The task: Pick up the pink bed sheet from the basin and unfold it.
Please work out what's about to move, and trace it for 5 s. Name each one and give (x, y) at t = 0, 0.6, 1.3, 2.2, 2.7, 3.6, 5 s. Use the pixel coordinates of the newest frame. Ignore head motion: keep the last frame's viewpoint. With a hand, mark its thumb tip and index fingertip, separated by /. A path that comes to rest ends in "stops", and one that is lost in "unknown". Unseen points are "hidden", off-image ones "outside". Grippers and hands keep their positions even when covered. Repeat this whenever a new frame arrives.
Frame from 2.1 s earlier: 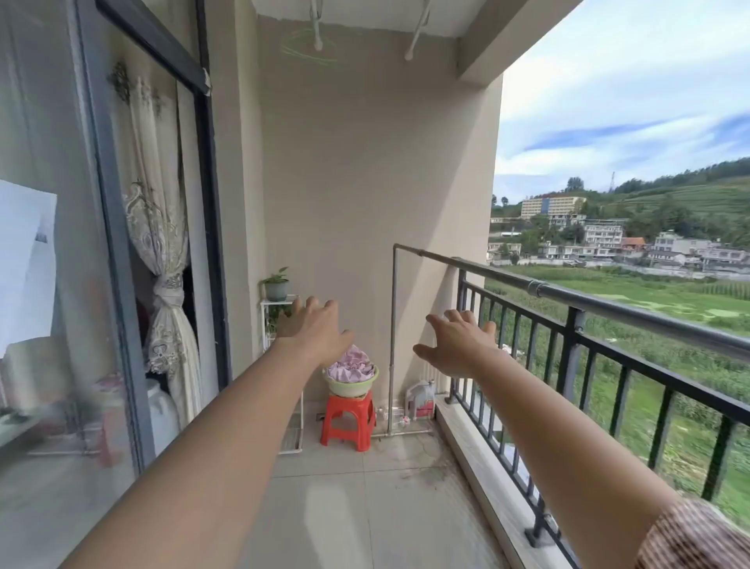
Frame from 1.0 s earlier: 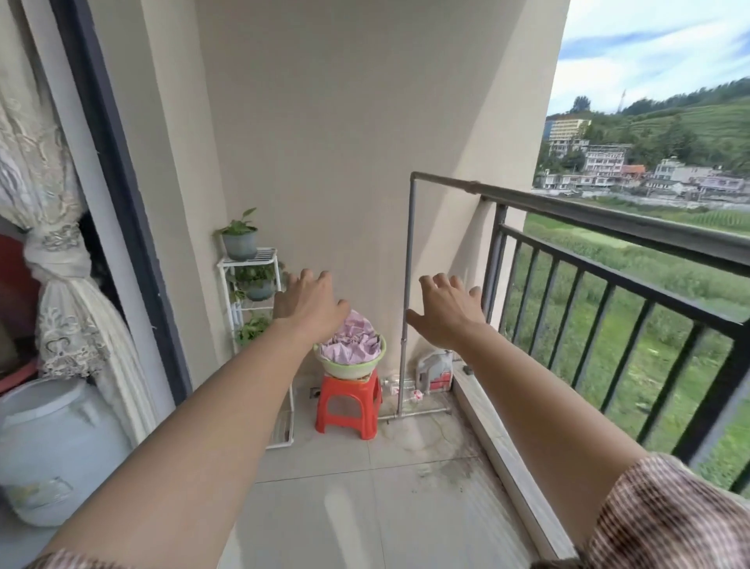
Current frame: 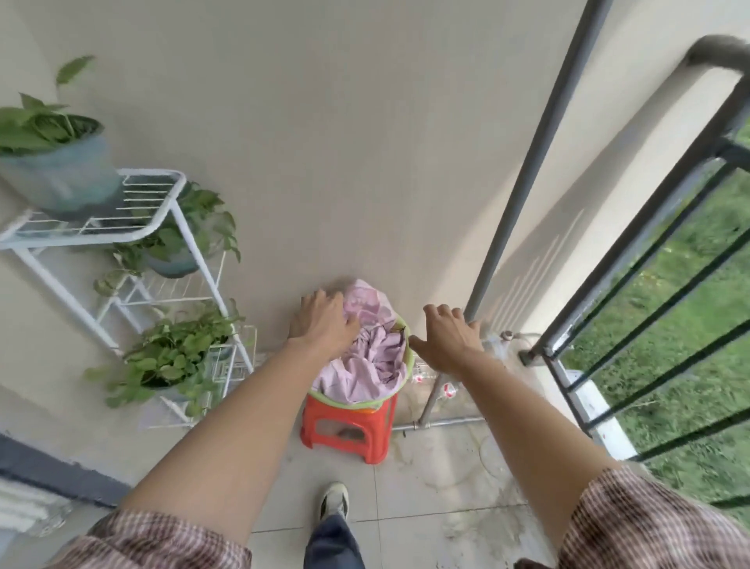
pink patterned bed sheet: (367, 350) (367, 350) (364, 337) (377, 273) (358, 262) (342, 254) (334, 230)
left hand: (352, 314)/(338, 304) (355, 325)/(352, 327) (372, 319)/(364, 322) (361, 255)/(371, 257) (327, 162)/(339, 180) (313, 170)/(320, 166) (302, 161)/(308, 157)
right hand: (407, 335)/(425, 315) (393, 336)/(402, 335) (406, 324)/(405, 329) (390, 204)/(386, 208) (371, 265)/(377, 240) (388, 249)/(381, 230) (380, 149)/(371, 153)

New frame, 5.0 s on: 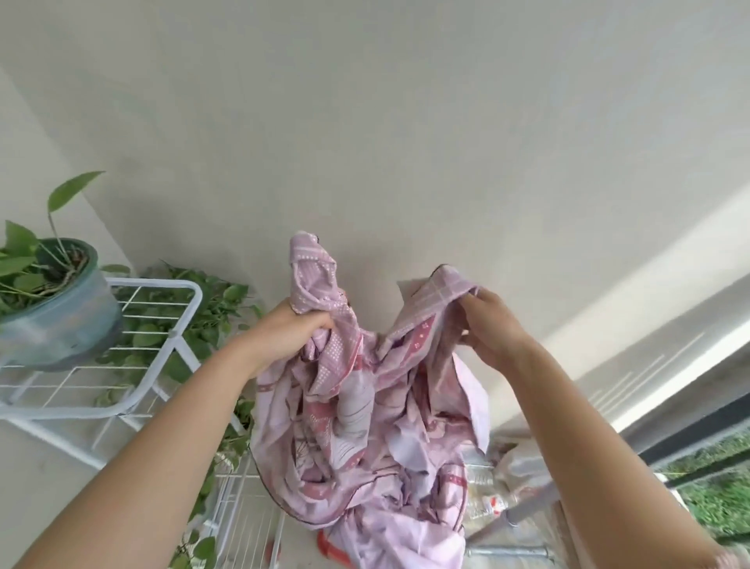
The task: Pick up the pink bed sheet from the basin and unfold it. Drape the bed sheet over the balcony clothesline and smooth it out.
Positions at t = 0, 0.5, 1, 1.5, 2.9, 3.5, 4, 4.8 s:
pink patterned bed sheet: (375, 417) (400, 405) (454, 329) (562, 310) hidden hidden hidden hidden
left hand: (341, 319)/(349, 313) (404, 268)/(420, 259) (489, 421)/(382, 344) (479, 323)/(473, 338) unknown
right hand: (448, 295)/(435, 302) (396, 329)/(409, 279) (504, 138)/(548, 99) unknown

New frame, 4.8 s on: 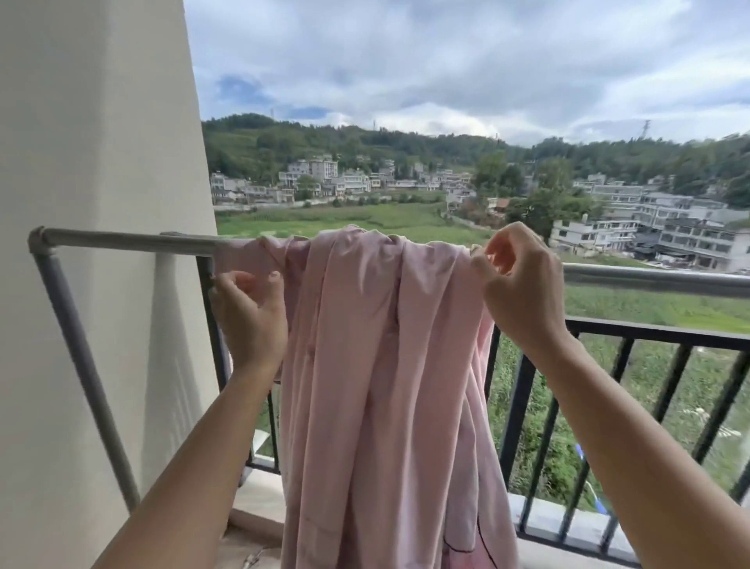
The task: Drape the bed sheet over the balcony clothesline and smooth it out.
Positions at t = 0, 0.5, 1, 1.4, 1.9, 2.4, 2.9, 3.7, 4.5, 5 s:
pink patterned bed sheet: (375, 393) (383, 385) (384, 395) (359, 365) (344, 366) (327, 381) (302, 331) (300, 369) (362, 367) (610, 457)
left hand: (278, 273)/(256, 280) (279, 215)/(287, 229) (351, 244)/(343, 221) (566, 302)/(507, 286) (306, 179)/(332, 192) (390, 268)/(362, 245) (241, 166)/(246, 178) (344, 249)/(330, 240) (438, 227)/(426, 230) outside
right hand: (478, 252)/(486, 255) (497, 204)/(475, 228) (528, 235)/(543, 258) (524, 230)/(537, 248) (430, 241)/(399, 221) (394, 237)/(396, 245) (345, 186)/(332, 191) (339, 236)/(330, 231) (453, 167)/(449, 169) outside

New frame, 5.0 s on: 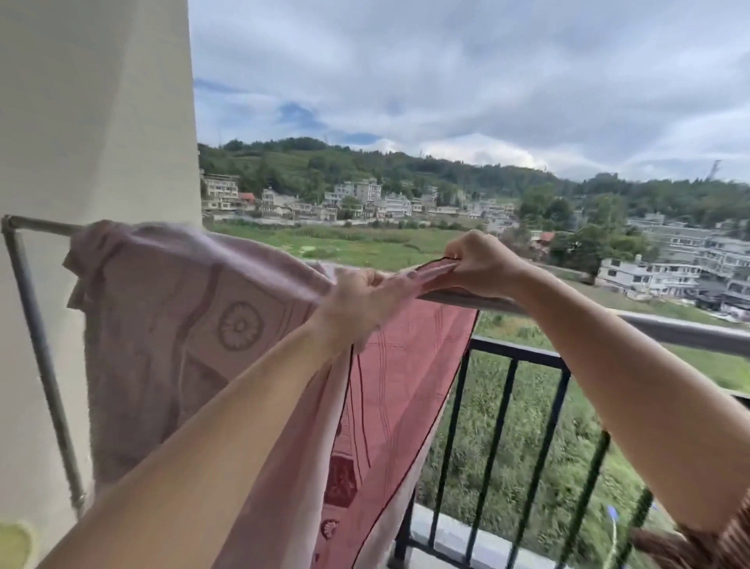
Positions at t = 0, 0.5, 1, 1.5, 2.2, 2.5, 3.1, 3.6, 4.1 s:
pink patterned bed sheet: (299, 405) (389, 447) outside outside outside outside outside outside (185, 328)
left hand: (418, 280)/(400, 301) (649, 395)/(660, 375) outside outside outside outside (325, 377)/(336, 365) (109, 311)/(119, 304) (91, 269)/(94, 279)
right hand: (419, 285)/(444, 279) (697, 309)/(715, 312) outside outside outside outside (413, 341)/(401, 315) (196, 272)/(192, 251) (121, 234)/(128, 231)

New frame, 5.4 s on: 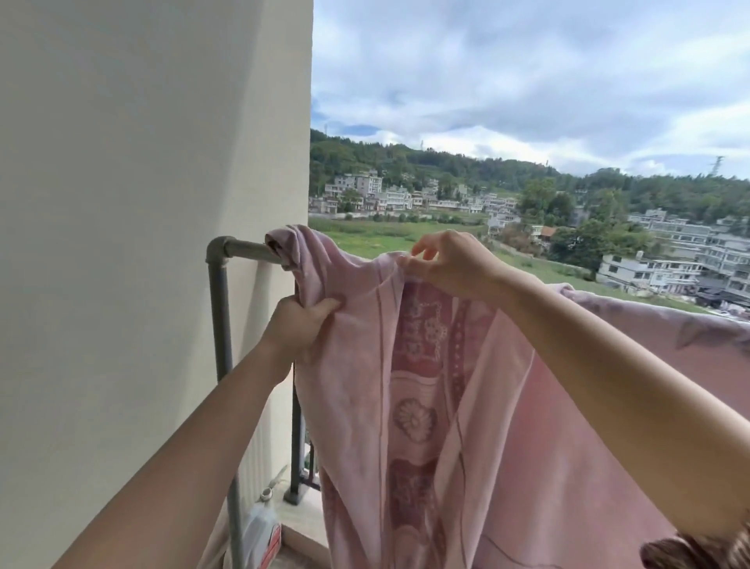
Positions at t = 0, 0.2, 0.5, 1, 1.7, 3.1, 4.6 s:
pink patterned bed sheet: (492, 422) (475, 405) (450, 367) (440, 401) (418, 397) (516, 402) (575, 413)
left hand: (341, 293)/(332, 299) (317, 247)/(309, 237) (294, 171)/(273, 138) (299, 291)/(304, 306) (228, 255)/(227, 246) (386, 297)/(388, 319) (412, 332)/(417, 313)
right hand: (397, 257)/(408, 257) (354, 259)/(365, 256) (403, 192)/(400, 213) (338, 257)/(366, 271) (341, 242)/(337, 246) (439, 255)/(411, 249) (509, 246)/(522, 255)

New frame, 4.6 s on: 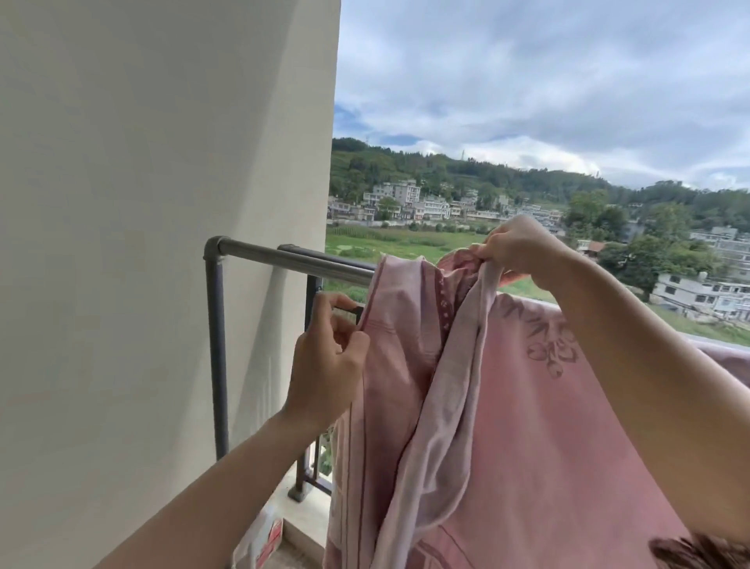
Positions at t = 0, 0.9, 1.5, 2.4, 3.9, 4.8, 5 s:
pink patterned bed sheet: (516, 422) (473, 393) (314, 341) (311, 364) (454, 475) (402, 415) (395, 411)
left hand: (360, 330)/(360, 311) (375, 241)/(388, 257) (184, 241)/(195, 249) (185, 242)/(192, 243) (245, 358)/(227, 385) (224, 260)/(216, 259) (202, 253)/(202, 260)
right hand: (475, 253)/(485, 262) (416, 229)/(388, 221) (242, 222)/(233, 221) (311, 241)/(322, 257) (393, 328)/(400, 346) (335, 260)/(339, 274) (339, 260)/(340, 271)

